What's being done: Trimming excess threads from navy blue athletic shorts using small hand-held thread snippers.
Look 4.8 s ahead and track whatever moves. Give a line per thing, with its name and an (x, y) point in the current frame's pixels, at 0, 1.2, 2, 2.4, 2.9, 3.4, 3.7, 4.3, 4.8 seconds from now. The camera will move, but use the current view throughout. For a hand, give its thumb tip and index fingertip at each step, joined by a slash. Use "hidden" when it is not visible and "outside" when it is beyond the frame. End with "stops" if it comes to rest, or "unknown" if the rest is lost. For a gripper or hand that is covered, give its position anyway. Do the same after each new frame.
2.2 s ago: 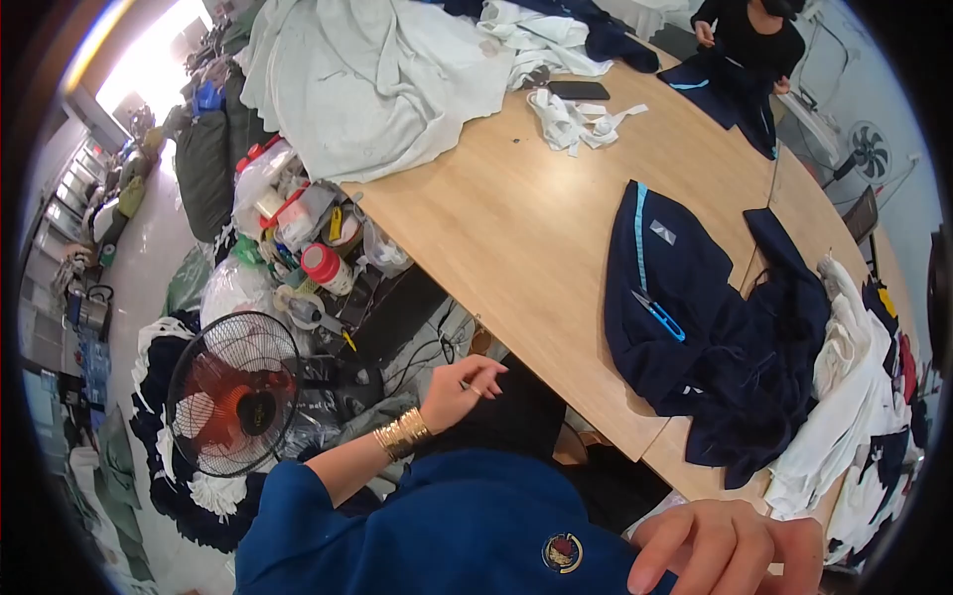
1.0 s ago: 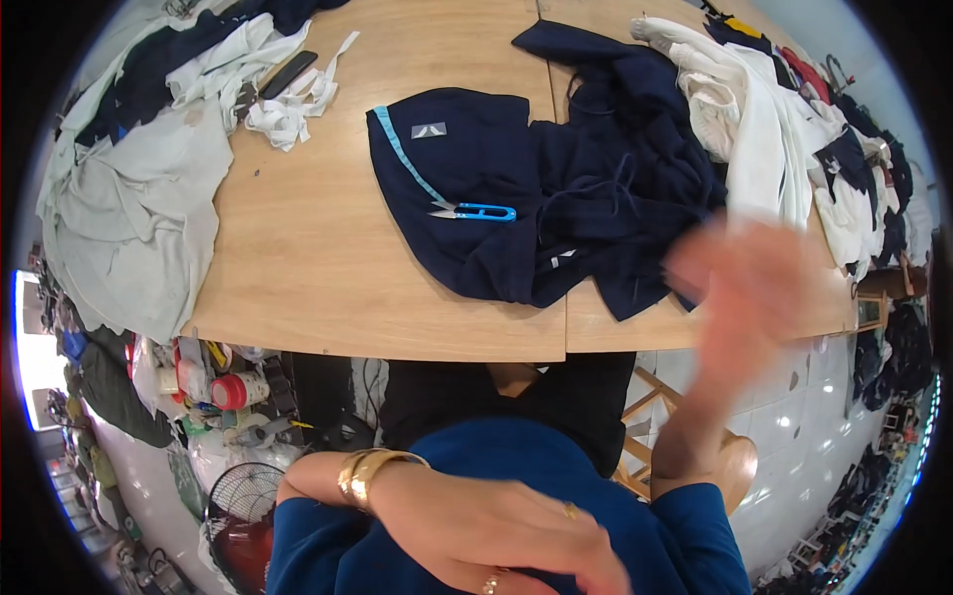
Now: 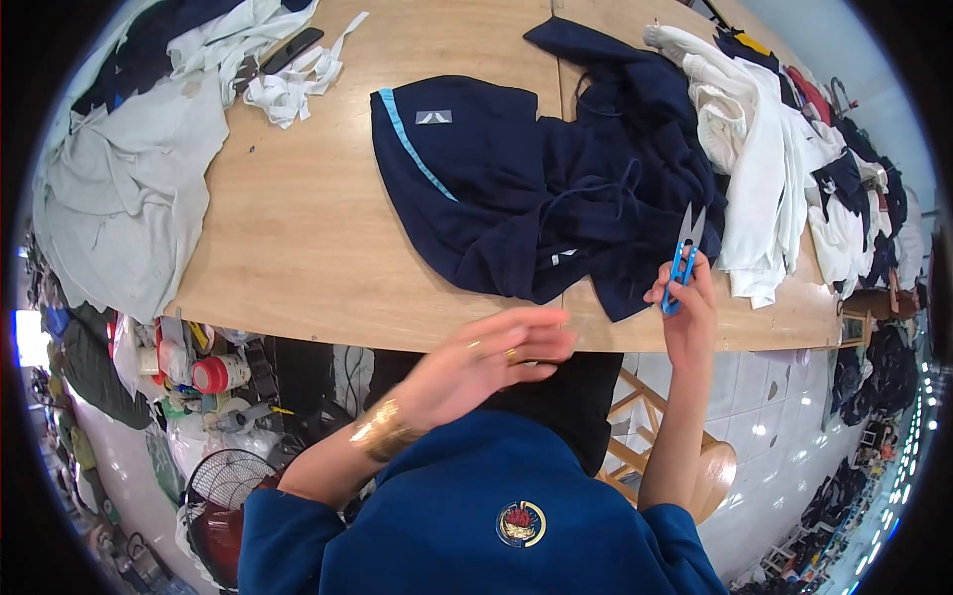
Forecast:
blue thread snippers: (683, 260) (649, 354) (602, 317) (629, 322) (585, 347) (600, 302) (595, 296) (652, 275) (666, 320)
navy shorts with light blue stripes: (484, 193) (549, 219) (530, 229) (523, 233) (517, 237) (509, 232) (510, 229) (524, 237) (497, 229)
left hand: (509, 323)/(556, 320) (542, 282)/(534, 232) (547, 296)/(536, 252) (530, 303)/(523, 262) (498, 342)/(493, 292) (507, 328)/(488, 270) (498, 336)/(478, 273) (488, 344)/(477, 276) (423, 283)/(435, 281)
right hand: (676, 271)/(679, 245) (624, 347)/(637, 330) (580, 322)/(608, 302) (585, 314)/(601, 283) (538, 348)/(551, 346) (564, 296)/(564, 291) (566, 279)/(565, 290) (615, 258)/(600, 250) (636, 314)/(636, 299)

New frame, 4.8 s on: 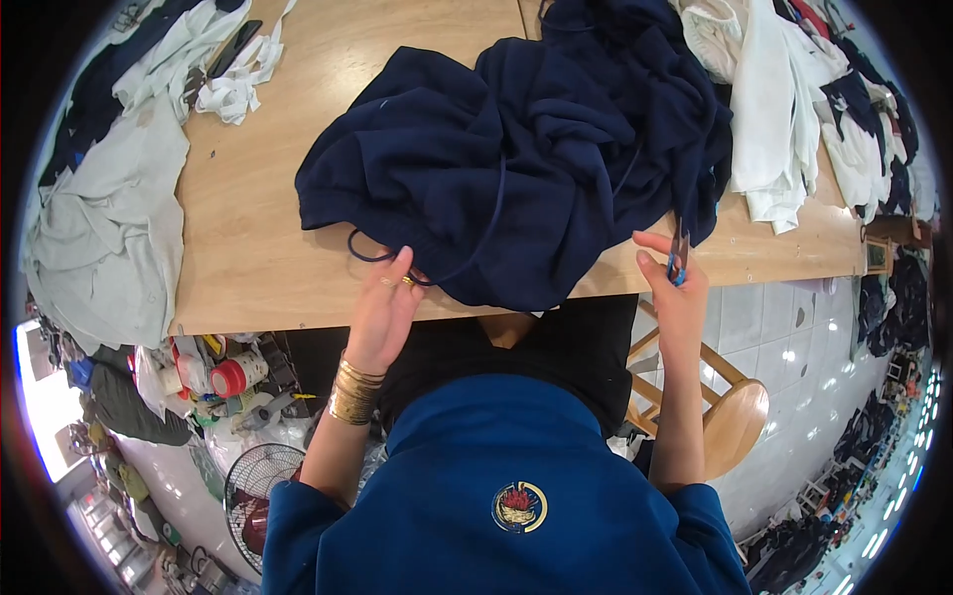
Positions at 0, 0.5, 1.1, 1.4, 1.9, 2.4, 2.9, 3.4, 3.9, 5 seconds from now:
blue thread snippers: (677, 259) (644, 271) (503, 247) (559, 217) (530, 184) hidden (733, 255) (694, 233) (664, 293) (699, 224)
navy shorts with light blue stripes: (469, 178) (455, 185) (512, 171) (532, 145) (468, 181) (793, 164) (477, 194) (501, 187) (512, 192) (527, 199)
left hand: (397, 252)/(410, 246) (440, 268)/(460, 255) (406, 216)/(426, 193) (379, 179)/(386, 187) (280, 157)/(291, 138) unknown
right hand: (642, 253)/(640, 236) (612, 258)/(609, 242) (509, 257)/(521, 225) (560, 229)/(567, 202) (510, 196)/(527, 153) unknown

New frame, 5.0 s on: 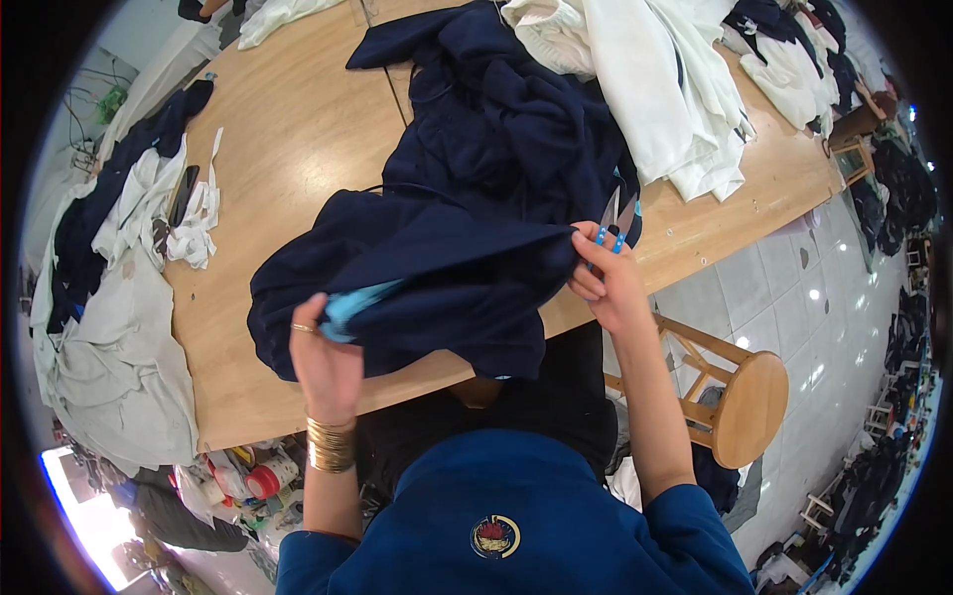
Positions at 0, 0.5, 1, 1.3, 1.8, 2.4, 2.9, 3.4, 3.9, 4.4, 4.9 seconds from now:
blue thread snippers: (610, 235) (592, 249) (566, 282) (576, 331) (544, 340) (551, 335) (560, 334) (532, 292) (570, 278) (616, 297) (571, 297)
navy shorts with light blue stripes: (424, 283) (415, 288) (382, 296) (376, 298) (381, 293) (384, 294) (365, 292) (348, 305) (374, 290) (400, 299) (374, 290)
left hand: (317, 303)/(334, 285) (299, 312)/(300, 290) (466, 328)/(467, 339) (472, 339)/(485, 327) (481, 352)/(490, 335) (483, 354)/(491, 338) (473, 357)/(476, 340) (391, 304)/(384, 286) (394, 321)/(432, 310) (398, 348)/(411, 333) (176, 304)/(178, 268)
right hand: (574, 240)/(568, 237) (550, 255)/(542, 261) (515, 288)/(523, 283) (534, 341)/(551, 311) (519, 357)/(543, 326) (522, 346)/(546, 323) (514, 350)/(525, 309) (491, 304)/(502, 298) (552, 252)/(557, 258) (613, 270)/(615, 285) (540, 302)/(544, 280)

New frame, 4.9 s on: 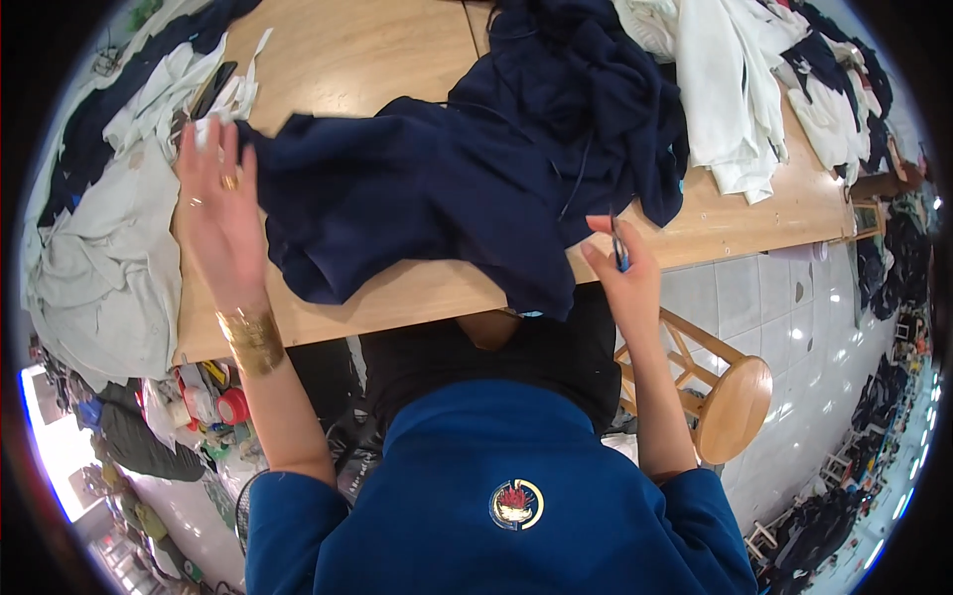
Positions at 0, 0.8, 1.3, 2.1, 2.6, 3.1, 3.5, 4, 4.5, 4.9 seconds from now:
blue thread snippers: (618, 247) (569, 232) (516, 154) (524, 194) (541, 199) (520, 147) (411, 234) (422, 288) (536, 269) (567, 280)
navy shorts with light blue stripes: (417, 201) (367, 193) (351, 219) (363, 230) (376, 223) (378, 212) (353, 203) (347, 200) (345, 197) (347, 210)
left hand: (199, 166)/(213, 128) (355, 241)/(373, 213) (312, 259)/(323, 228) (258, 261)/(274, 240) (257, 267)/(272, 246) (289, 242)/(292, 226) (369, 296)/(389, 310) (344, 231)/(380, 235) (417, 233)/(440, 236) (431, 249)/(454, 247)
right hand: (587, 245)/(594, 226) (512, 245)/(506, 213) (462, 164)/(459, 165) (492, 219)/(493, 216) (507, 199)/(512, 216) (500, 150)/(510, 148) (408, 245)/(399, 217) (432, 282)/(398, 278) (517, 267)/(496, 252) (540, 272)/(528, 257)

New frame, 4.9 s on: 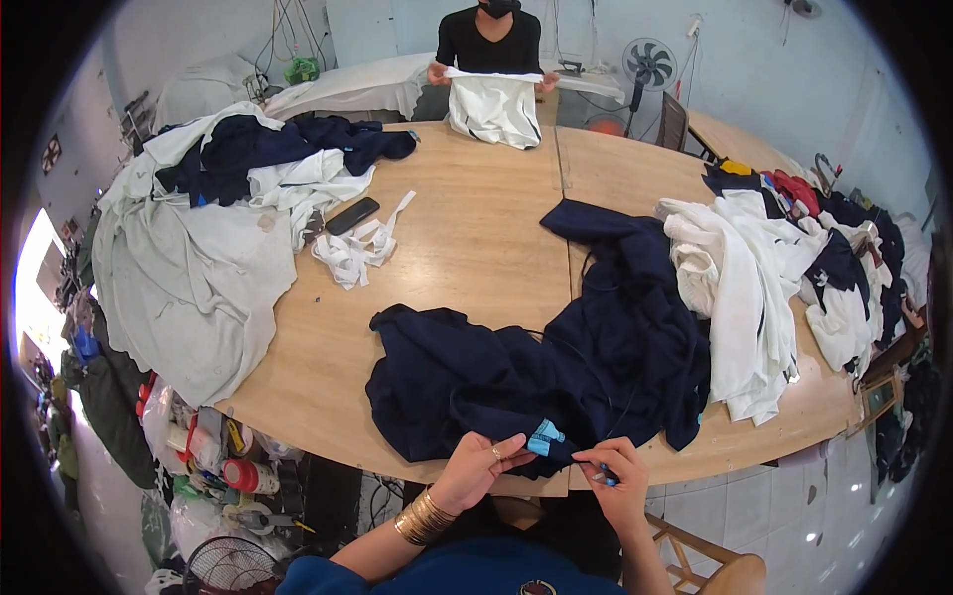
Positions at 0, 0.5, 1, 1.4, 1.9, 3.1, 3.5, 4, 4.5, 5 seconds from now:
blue thread snippers: (603, 473) (619, 478) (593, 484) (592, 419) (621, 412) (625, 429) (592, 471) (578, 467) (576, 466) (596, 462)
navy shorts with light blue stripes: (469, 387) (488, 388) (484, 393) (486, 393) (509, 401) (498, 408) (484, 408) stops
left hand: (517, 433)/(531, 436) (514, 426)/(528, 418) (495, 440)/(502, 442) (517, 399)/(520, 381) (555, 423)/(550, 431) (529, 439)/(533, 448) (536, 446)/(539, 453) (542, 446)/(544, 455) stops
right hand: (584, 466)/(581, 453) (599, 462)/(594, 452) (591, 475)/(587, 463) (581, 419)/(587, 410) (593, 413)/(590, 413) (591, 427)/(589, 427) (566, 487)/(582, 438) (562, 479)/(580, 450) (562, 476)/(581, 451) (570, 474)/(591, 452)

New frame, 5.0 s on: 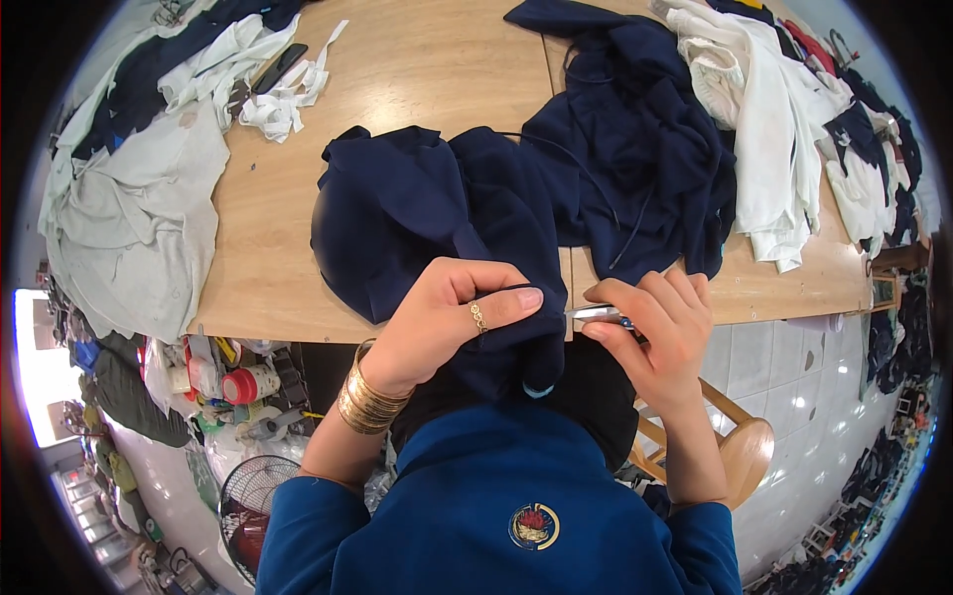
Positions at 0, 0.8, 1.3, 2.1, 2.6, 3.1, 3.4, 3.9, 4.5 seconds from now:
blue thread snippers: (610, 315) (648, 298) (636, 310) (597, 313) (624, 326) (586, 321) (583, 317) (587, 314) (588, 306)
left hand: (536, 295)/(541, 307) (512, 276)/(525, 283) (516, 296)/(526, 278) (529, 311)/(512, 250) (525, 296)/(514, 239) (529, 294)/(508, 240) (526, 288)/(507, 245) (529, 287)/(512, 253) (528, 279)/(515, 251)
right hand: (576, 333)/(602, 300) (609, 280)/(610, 274) (590, 322)/(617, 278) (573, 328)/(605, 299) (577, 333)/(605, 284) (557, 337)/(583, 303) (558, 324)/(580, 307) (563, 318)/(585, 305) (565, 309)/(593, 294)

